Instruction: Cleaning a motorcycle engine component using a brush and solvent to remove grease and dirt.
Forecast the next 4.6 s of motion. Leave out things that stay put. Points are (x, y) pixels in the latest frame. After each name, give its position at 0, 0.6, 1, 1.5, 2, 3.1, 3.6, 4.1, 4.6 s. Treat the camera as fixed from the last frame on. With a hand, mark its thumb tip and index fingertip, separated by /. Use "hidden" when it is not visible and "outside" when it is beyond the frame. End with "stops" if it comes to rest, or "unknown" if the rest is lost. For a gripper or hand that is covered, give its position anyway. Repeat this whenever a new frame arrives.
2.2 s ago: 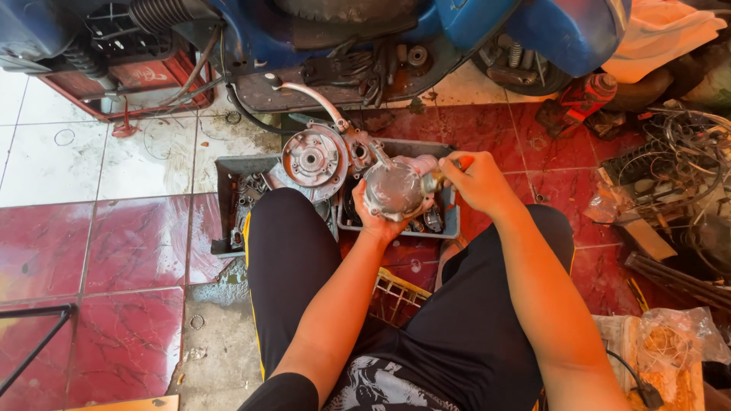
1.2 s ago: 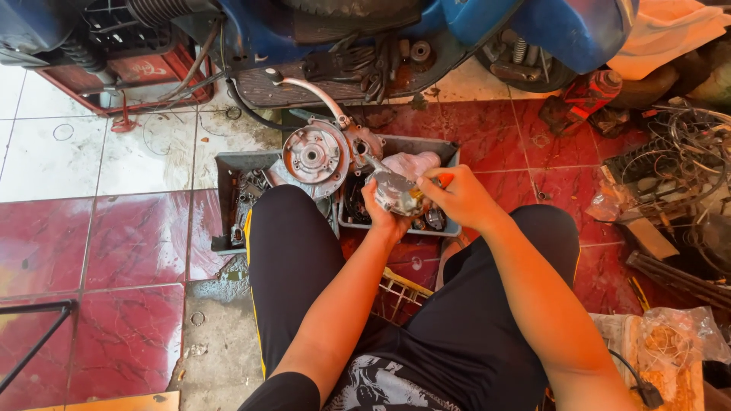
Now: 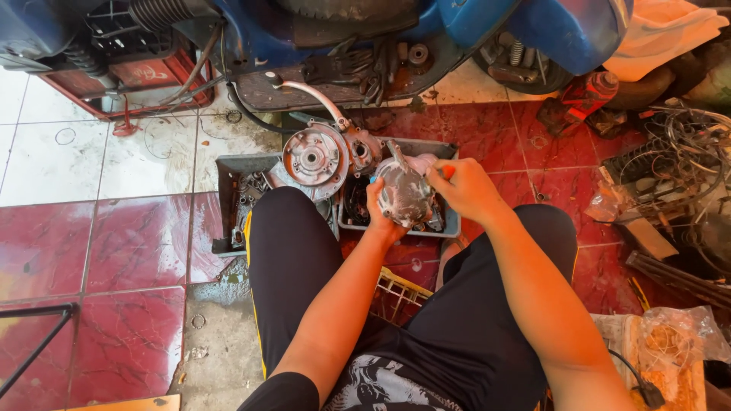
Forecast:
round metal engine cover: (405, 194) (406, 195) (411, 198) (412, 197) (417, 201) (406, 194) (407, 192) (395, 188) (389, 186)
left hand: (379, 179)/(412, 169) (382, 181)/(412, 171) (390, 175)/(416, 169) (377, 173)/(421, 174) (393, 178)/(426, 178) (380, 178)/(416, 170) (379, 176)/(418, 167) (363, 173)/(402, 166) (357, 182)/(385, 168)
right hand: (431, 171)/(436, 188) (430, 172)/(428, 185) (430, 154)/(424, 164) (420, 165)/(420, 183) (427, 155)/(424, 171) (432, 158)/(431, 172) (435, 157)/(435, 175) (430, 171)/(431, 188) (424, 178)/(429, 193)

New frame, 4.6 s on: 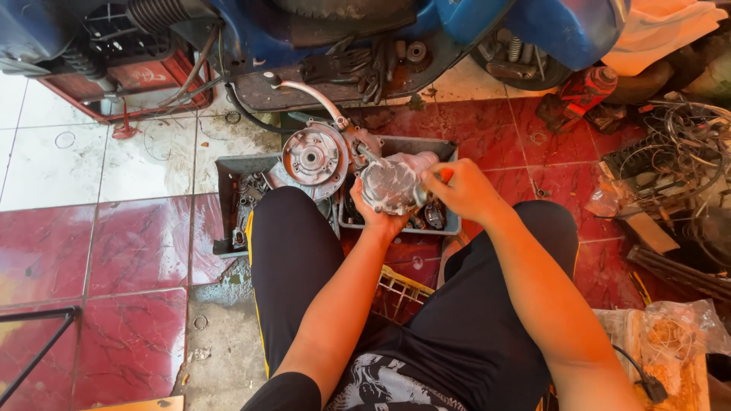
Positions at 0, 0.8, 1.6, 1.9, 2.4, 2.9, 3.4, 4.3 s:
round metal engine cover: (389, 186) (390, 188) (392, 190) (394, 189) (388, 186) (404, 187) (409, 188) (411, 189)
orange-handled paintbrush: (433, 180) (430, 181) (423, 181) (419, 177) (428, 162) (451, 145) (452, 147) (440, 154)
left hand: (357, 182)/(385, 167) (359, 182)/(383, 168) (362, 179)/(389, 170) (368, 179)/(396, 169) (355, 170)/(385, 150) (374, 178)/(412, 159) (378, 176)/(420, 159) (398, 181)/(412, 161)
right hand: (424, 177)/(429, 192) (421, 175)/(421, 188) (414, 175)/(422, 194) (407, 181)/(408, 180) (427, 153)/(425, 159) (456, 130)/(451, 142) (454, 134)/(450, 144) (438, 143)/(434, 155)

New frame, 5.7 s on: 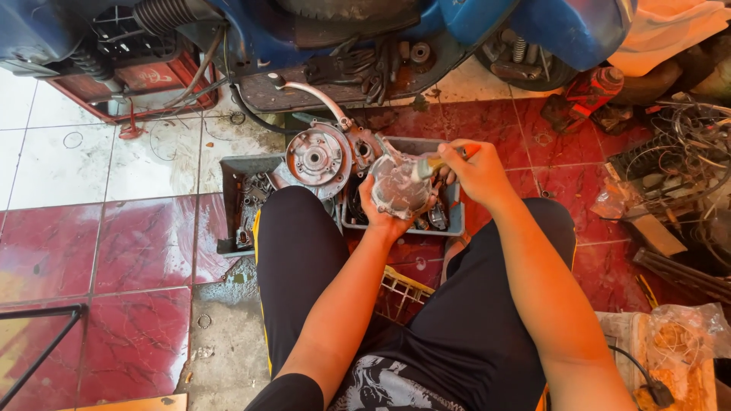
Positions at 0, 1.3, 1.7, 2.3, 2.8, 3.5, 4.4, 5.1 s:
orange-handled paintbrush: (444, 161) (435, 172) (437, 169) (441, 168) (420, 184) (422, 178) (435, 176) (444, 174)
left hand: (369, 179)/(401, 166) (372, 174)/(404, 161) (373, 178)/(402, 165) (373, 174)/(398, 159) (390, 182)/(412, 178) (389, 177)/(411, 173) (375, 180)/(406, 173) (361, 178)/(395, 167)
right hand: (440, 149)/(438, 157) (430, 170)/(430, 177) (440, 150)/(439, 163) (434, 158)/(438, 174) (412, 182)/(425, 194) (411, 174)/(415, 182) (430, 173)/(437, 189) (435, 171)/(444, 189)

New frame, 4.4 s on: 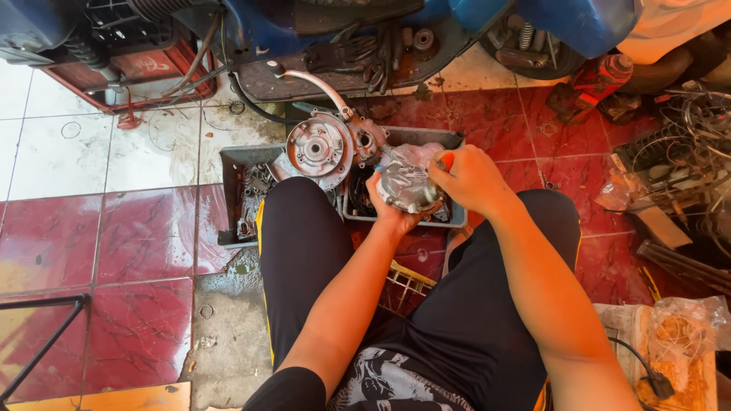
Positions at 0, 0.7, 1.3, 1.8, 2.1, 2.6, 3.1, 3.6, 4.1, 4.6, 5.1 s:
round metal engine cover: (409, 186) (398, 176) (392, 178) (392, 181) (395, 181) (396, 181) (396, 181) (401, 176) (409, 166) (417, 165) (429, 173)
orange-handled paintbrush: (439, 167) (448, 165) (437, 174) (431, 177) (433, 174) (435, 176) (435, 172) (444, 166) (472, 153) (476, 140) (478, 136)
left hand: (376, 171)/(409, 164) (363, 168)/(397, 157) (359, 174)/(389, 164) (359, 175)/(387, 169) (362, 173)/(391, 169) (361, 172)/(393, 169) (361, 170)/(394, 167) (369, 166)/(397, 155) (391, 169)/(401, 148) (415, 170)/(410, 152) (419, 181)/(417, 164)
right hand: (433, 164)/(441, 181) (439, 162)/(447, 181) (427, 168)/(429, 184) (420, 172)/(428, 190) (425, 171)/(431, 188) (428, 171)/(429, 176) (425, 168)/(427, 175) (439, 163)/(441, 176) (468, 138)/(468, 153) (482, 125)/(476, 136) (488, 120)/(480, 133)

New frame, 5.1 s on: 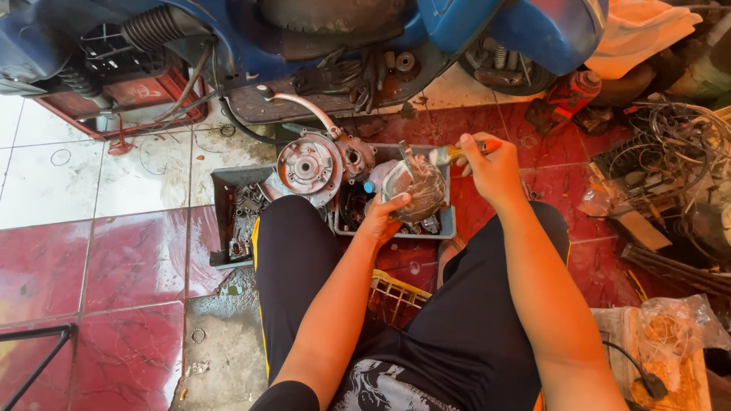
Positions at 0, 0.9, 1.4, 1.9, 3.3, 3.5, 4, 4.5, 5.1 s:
round metal engine cover: (413, 188) (411, 191) (404, 187) (399, 184) (399, 185) (400, 186) (407, 191) (415, 200) (413, 199)
orange-handled paintbrush: (457, 152) (451, 153) (452, 163) (449, 162) (446, 165) (446, 163) (424, 173) stops
left hand: (405, 196)/(402, 180) (408, 194)/(402, 177) (400, 191)/(395, 174) (395, 187)/(389, 174) (395, 188)/(389, 176) (396, 187)/(391, 175) (375, 172)/(403, 179) (385, 177)/(397, 179) (386, 167)/(396, 179)
right hand: (464, 136)/(459, 149) (450, 146)/(445, 153) (451, 155)/(447, 164) (446, 157)/(444, 167) (443, 161)/(440, 169) (441, 157)/(438, 166) (418, 170)/(414, 173) (420, 165)/(413, 170) (418, 163)/(416, 176)

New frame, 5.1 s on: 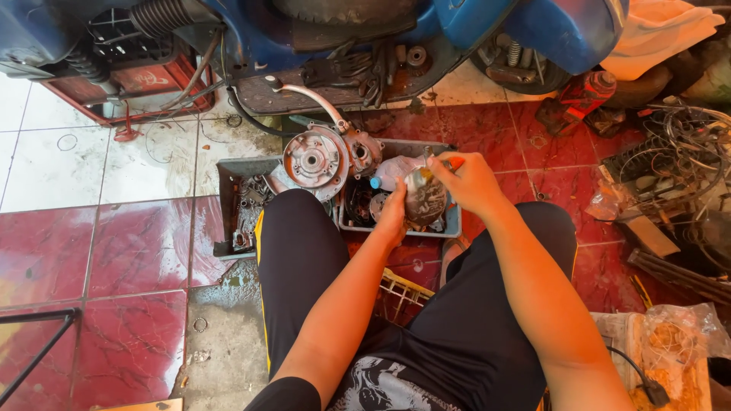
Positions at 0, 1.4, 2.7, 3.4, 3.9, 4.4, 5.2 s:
round metal engine cover: (424, 196) (405, 184) (394, 176) (409, 184) (416, 190) (422, 196) (401, 191)
orange-handled paintbrush: (434, 170) (439, 171) (445, 173) (455, 161) (465, 157) (471, 162) (452, 210)
left hand: (398, 163)/(406, 175) (373, 170)/(399, 169) (358, 170)/(382, 170) (398, 174)/(399, 174) (410, 182)/(405, 174) (412, 187)/(416, 184) (379, 179)/(392, 185)
right hand: (432, 161)/(429, 174) (429, 169)/(430, 175) (442, 170)/(439, 178) (448, 158)/(445, 158) (464, 151)/(458, 154) (469, 158)/(463, 165) (443, 214)/(440, 201)

